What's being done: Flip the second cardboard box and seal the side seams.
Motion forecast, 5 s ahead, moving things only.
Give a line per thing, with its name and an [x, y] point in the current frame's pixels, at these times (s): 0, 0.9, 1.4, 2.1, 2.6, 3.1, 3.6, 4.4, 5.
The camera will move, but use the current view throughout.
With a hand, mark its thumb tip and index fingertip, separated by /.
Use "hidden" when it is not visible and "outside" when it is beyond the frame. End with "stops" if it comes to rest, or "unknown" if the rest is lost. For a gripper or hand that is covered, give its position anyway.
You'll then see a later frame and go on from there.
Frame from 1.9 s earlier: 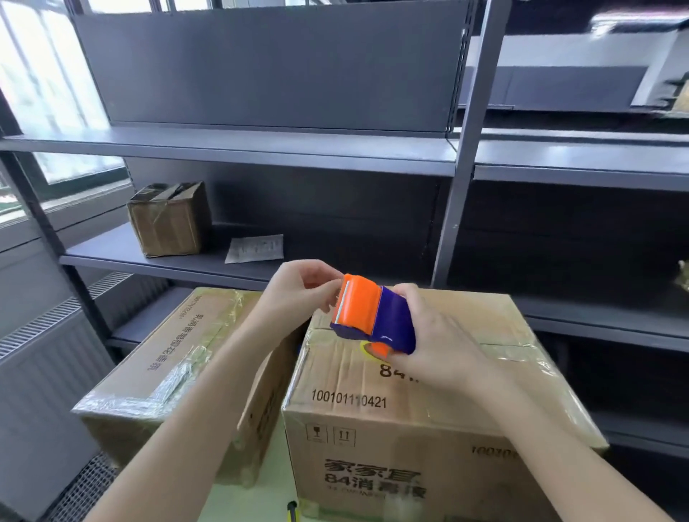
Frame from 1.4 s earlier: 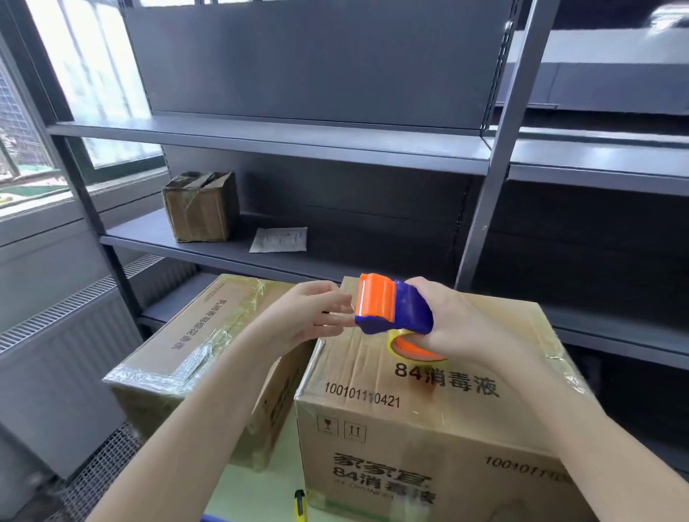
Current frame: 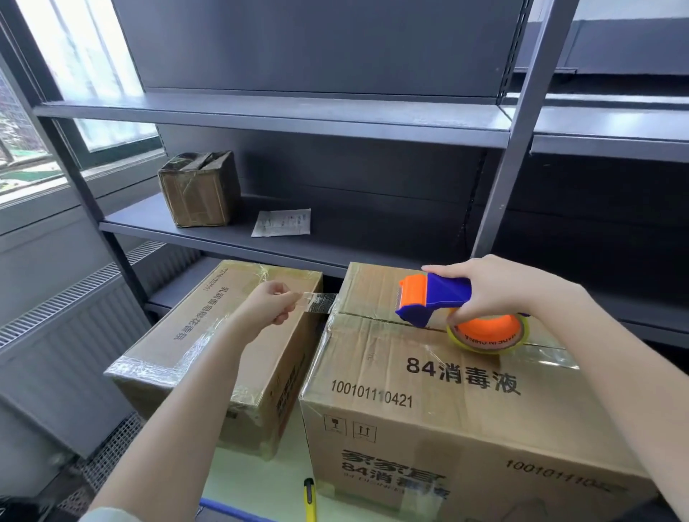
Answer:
orange and blue tape dispenser: [458, 307] [450, 312] [437, 305] [489, 317] [534, 330] [528, 333] [596, 351] [618, 361] outside
large cardboard box printed 84消毒液: [463, 393] [463, 393] [456, 396] [459, 398] [457, 399] [451, 396] [452, 402] [455, 399] [474, 401]
left hand: [299, 294]/[290, 302] [330, 310]/[348, 287] [396, 336]/[374, 288] [391, 335]/[372, 289] [420, 342]/[389, 290] [473, 358]/[442, 305] [470, 358]/[442, 307] [571, 401]/[522, 332] [577, 405]/[534, 334]
right hand: [439, 321]/[419, 261] [451, 302]/[426, 259] [432, 290]/[407, 249] [492, 299]/[454, 272] [540, 307]/[494, 283] [539, 310]/[494, 282] [625, 327]/[561, 298] [653, 343]/[596, 305] outside

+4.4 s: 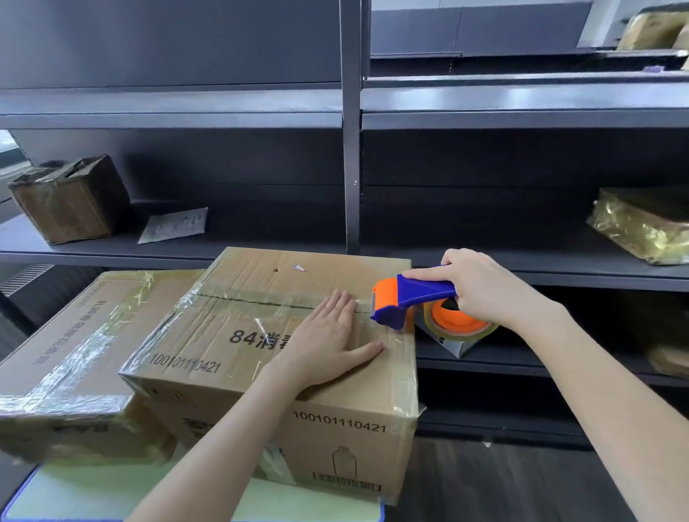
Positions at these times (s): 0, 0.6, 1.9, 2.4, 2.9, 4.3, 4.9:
orange and blue tape dispenser: [428, 301] [526, 314] [491, 292] [364, 268] [303, 272] [157, 278] [157, 278]
large cardboard box printed 84消毒液: [285, 361] [296, 357] [290, 352] [294, 353] [296, 354] [313, 370] [291, 378]
left hand: [382, 341]/[357, 291] [388, 344]/[366, 291] [443, 345]/[432, 329] [284, 295]/[275, 264] [266, 310]/[273, 287] [233, 325]/[245, 298] [230, 325]/[247, 305]
right hand: [445, 281]/[399, 257] [536, 294]/[481, 265] [480, 297]/[488, 248] [366, 295]/[376, 240] [304, 310]/[323, 257] [181, 428]/[243, 360] [139, 486]/[198, 373]

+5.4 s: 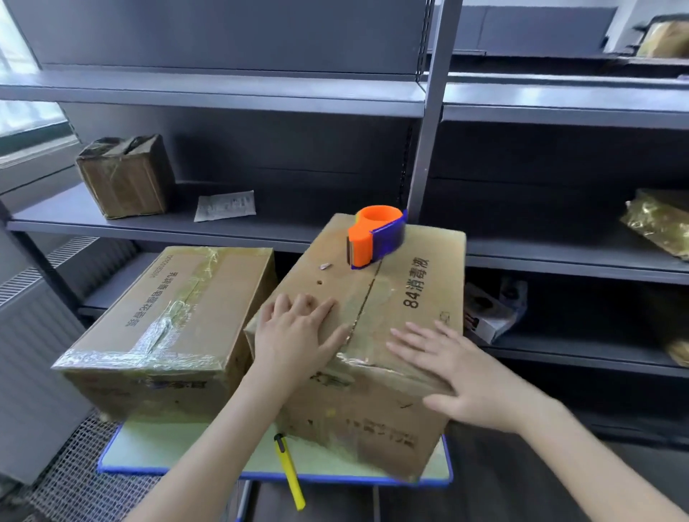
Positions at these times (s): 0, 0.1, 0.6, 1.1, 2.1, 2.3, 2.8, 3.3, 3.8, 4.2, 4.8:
orange and blue tape dispenser: [376, 236] [376, 236] [376, 236] [366, 218] [400, 251] [408, 252] [397, 265] [381, 266] [376, 267] [383, 297] [465, 317]
large cardboard box printed 84消毒液: [366, 339] [375, 336] [377, 325] stops
left hand: [348, 323]/[332, 293] [372, 346]/[343, 297] [374, 324]/[353, 291] [365, 240]/[337, 222] [357, 260]/[360, 256] [355, 253]/[369, 262] [347, 267]/[350, 275] [334, 270]/[338, 276] [311, 275]/[312, 282] [260, 314]/[257, 317] [251, 333]/[248, 345]
right hand: [419, 391]/[385, 336] [453, 369]/[411, 325] [414, 350]/[407, 308] [415, 344]/[406, 308] [402, 269]/[396, 243] [405, 278]/[399, 249] [393, 292]/[393, 253] [387, 285]/[380, 223] [382, 273]/[360, 230] [401, 286]/[366, 257] [467, 313]/[432, 269]

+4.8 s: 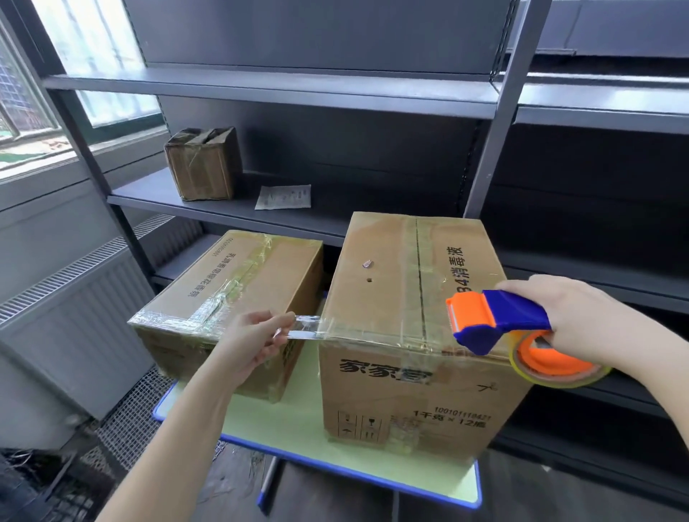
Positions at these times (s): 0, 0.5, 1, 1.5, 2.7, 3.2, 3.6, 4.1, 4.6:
orange and blue tape dispenser: [517, 332] [522, 337] [528, 335] [512, 333] [570, 345] [603, 374] [579, 366] [568, 369] [536, 262]
left hand: [294, 318]/[291, 328] [314, 334]/[309, 352] [306, 324]/[314, 321] [380, 341]/[381, 320] [476, 351]/[465, 320] [471, 361]/[460, 316] [521, 375]/[512, 338] [526, 372]/[505, 338] [509, 354]/[507, 348]
right hand: [519, 331]/[485, 279] [528, 334]/[490, 282] [525, 331]/[491, 282] [513, 314]/[477, 270] [573, 335]/[537, 287] [624, 354]/[565, 307] [574, 333]/[535, 299] [572, 338]/[537, 321] [524, 270]/[559, 221]

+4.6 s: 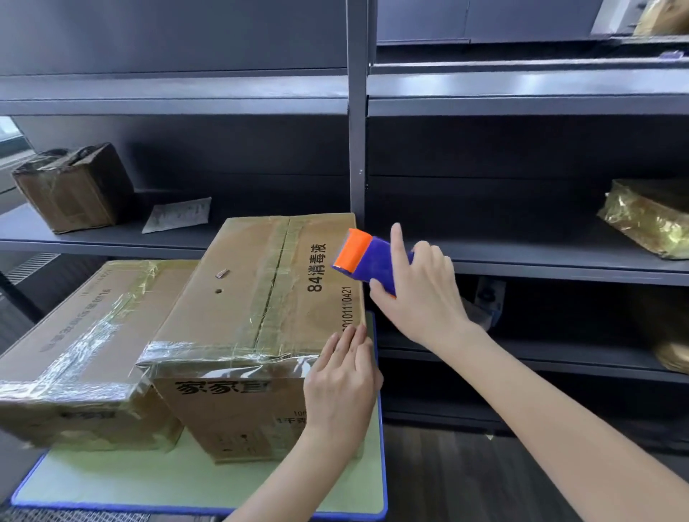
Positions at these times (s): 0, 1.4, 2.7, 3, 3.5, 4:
orange and blue tape dispenser: [379, 264] [327, 286] stops
left hand: [370, 363]/[367, 357] [161, 368]/[166, 337] [154, 370]/[143, 352] [230, 366]/[233, 336] [275, 364]/[282, 336] [352, 362]/[355, 330]
right hand: [369, 274]/[397, 218] [220, 362]/[191, 330] [178, 363]/[159, 321] [258, 363]/[245, 320] [283, 360]/[273, 320] [375, 351]/[345, 334]

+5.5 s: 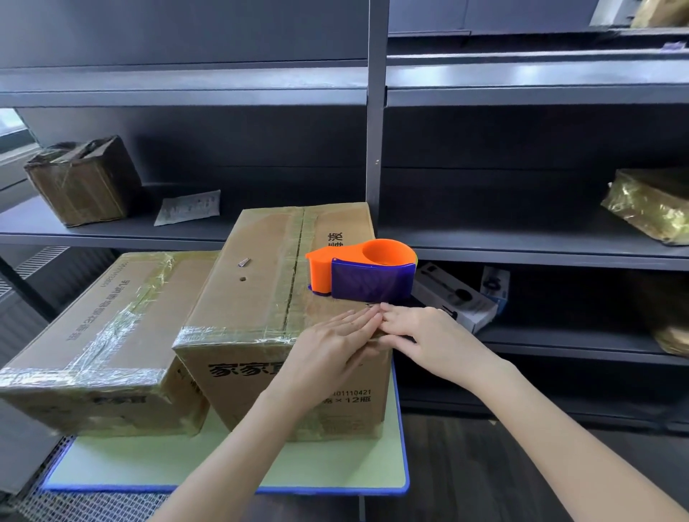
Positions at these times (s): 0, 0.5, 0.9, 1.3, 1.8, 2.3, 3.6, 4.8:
orange and blue tape dispenser: [362, 270] [362, 270] [362, 270] [362, 270] [362, 270] [362, 270] [362, 270] [242, 222]
large cardboard box printed 84消毒液: [293, 320] [297, 318] [305, 332] [309, 333] [284, 349] [285, 340] [303, 334] [295, 330]
left hand: [374, 349]/[379, 314] [232, 325]/[219, 288] [273, 379]/[265, 345] [234, 329]/[249, 301] [259, 346]/[269, 315] [242, 348]/[239, 313] [198, 376]/[235, 317] [238, 237]/[237, 206]
right hand: [377, 335]/[366, 317] [278, 367]/[277, 321] [318, 369]/[303, 326] [200, 387]/[259, 314] [316, 435]/[296, 352] [368, 374]/[339, 338] [221, 406]/[277, 321] [369, 340]/[338, 328]

